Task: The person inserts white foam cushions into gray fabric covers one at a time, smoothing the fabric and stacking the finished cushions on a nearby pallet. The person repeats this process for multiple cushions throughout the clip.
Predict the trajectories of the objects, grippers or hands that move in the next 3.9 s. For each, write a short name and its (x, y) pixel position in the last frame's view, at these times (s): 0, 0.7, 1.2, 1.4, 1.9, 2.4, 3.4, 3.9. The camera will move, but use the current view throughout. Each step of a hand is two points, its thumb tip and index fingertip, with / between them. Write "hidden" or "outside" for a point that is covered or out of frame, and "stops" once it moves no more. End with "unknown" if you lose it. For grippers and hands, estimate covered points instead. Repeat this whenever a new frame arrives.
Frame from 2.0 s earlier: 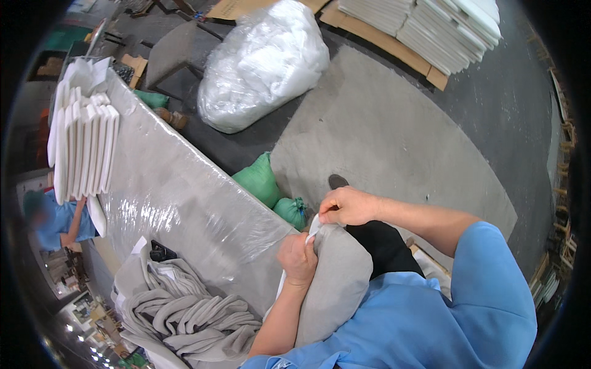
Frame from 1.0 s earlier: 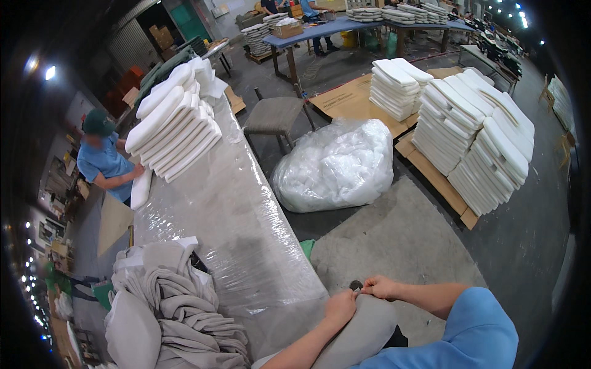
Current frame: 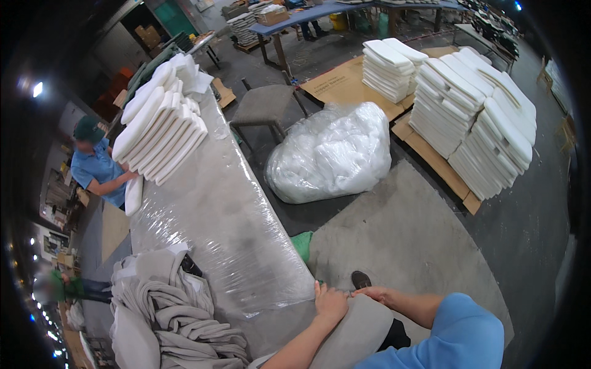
foam cushion in gray fabric cover: (354, 334) (345, 341) (342, 337) (345, 336) (339, 338) (312, 359) (262, 325) (300, 347)
left hand: (347, 295)/(338, 296) (347, 292)/(353, 287) (341, 298)/(347, 294) (331, 297)/(331, 287) (328, 296)/(329, 285) outside (258, 308)/(273, 299) (300, 332)/(303, 326)
right hand: (351, 294)/(347, 299) (346, 304)/(342, 309) (372, 282)/(360, 287) (366, 277)/(346, 289) (354, 274)/(337, 295) (358, 336)/(345, 322) (301, 339)/(306, 308) (333, 326)/(333, 323)

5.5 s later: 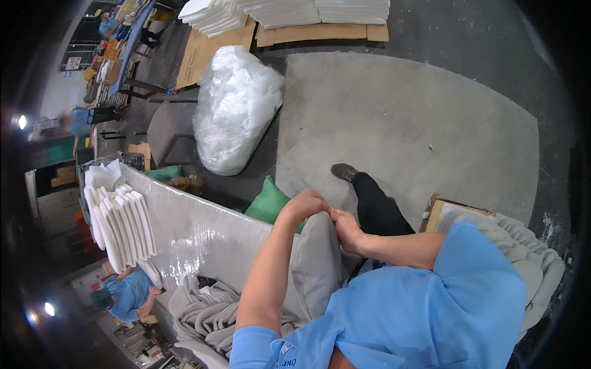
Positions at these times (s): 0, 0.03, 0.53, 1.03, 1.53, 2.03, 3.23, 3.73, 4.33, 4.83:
foam cushion in gray fabric cover: (316, 264) (316, 263) (326, 253) (337, 251) (330, 256) (342, 250) (324, 271) (330, 267) (329, 263) (327, 272)
left hand: (328, 209)/(326, 211) (328, 208)/(327, 210) (330, 196)/(329, 200) (330, 197)/(330, 206) (323, 208)/(324, 217) (328, 205)/(331, 213) (290, 262)/(302, 260) (301, 271)/(310, 276) (298, 280)/(308, 280) (313, 292)/(319, 296)
right hand: (329, 208)/(321, 216) (329, 207)/(321, 215) (329, 196)/(322, 203) (329, 202)/(328, 207) (322, 207)/(322, 217) (326, 206)/(326, 211) (280, 267)/(290, 248) (288, 243)/(293, 233) (281, 244)/(289, 236) (275, 250)/(283, 243)

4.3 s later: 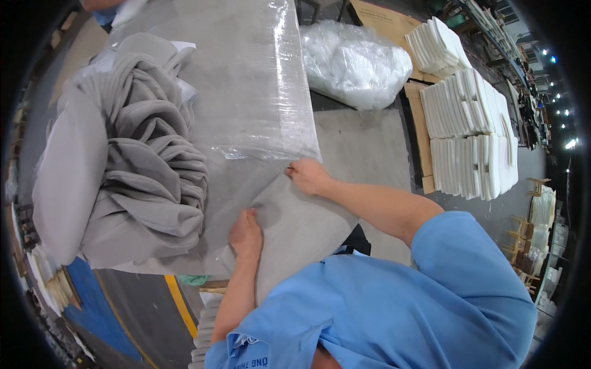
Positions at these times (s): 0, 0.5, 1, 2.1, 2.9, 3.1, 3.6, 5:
foam cushion in gray fabric cover: (297, 234) (286, 237) (282, 238) (312, 261) (296, 243) (295, 243) (295, 247) (299, 250)
left hand: (252, 210)/(251, 219) (243, 232)/(236, 240) (230, 239)/(225, 243) (209, 242)/(243, 240) (251, 227)/(249, 230) (247, 227)/(245, 228) (247, 227)/(243, 230) (250, 274)/(236, 282)
right hand: (286, 172)/(293, 175) (280, 170)/(288, 173) (285, 152)/(290, 155) (357, 271)/(335, 272) (275, 211)/(268, 195) (272, 208)/(273, 199) (269, 206)/(272, 201) (323, 207)/(345, 178)

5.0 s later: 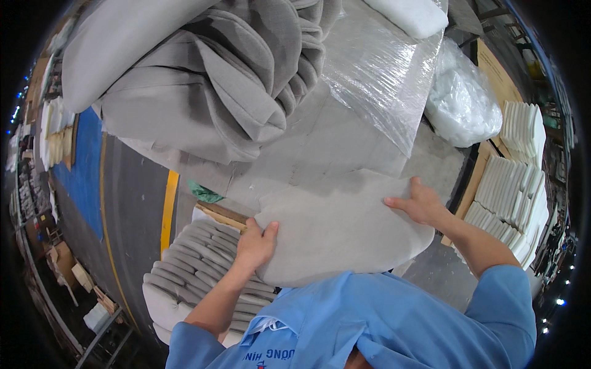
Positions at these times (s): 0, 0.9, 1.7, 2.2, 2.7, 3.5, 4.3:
foam cushion in gray fabric cover: (340, 227) (336, 223) (361, 170) (375, 184) (384, 181) (379, 198) (425, 159)
left hand: (275, 223)/(252, 222) (260, 200)/(262, 208) (298, 244)/(267, 197) (335, 234)/(346, 205) (444, 119)/(455, 104) (444, 116)/(442, 113) (431, 112)/(430, 101)
right hand: (388, 201)/(415, 187) (387, 166)/(384, 179) (481, 115)/(451, 106) (441, 117)/(446, 99) (458, 127)/(452, 125) (443, 135)/(437, 135) (498, 144)/(499, 109)

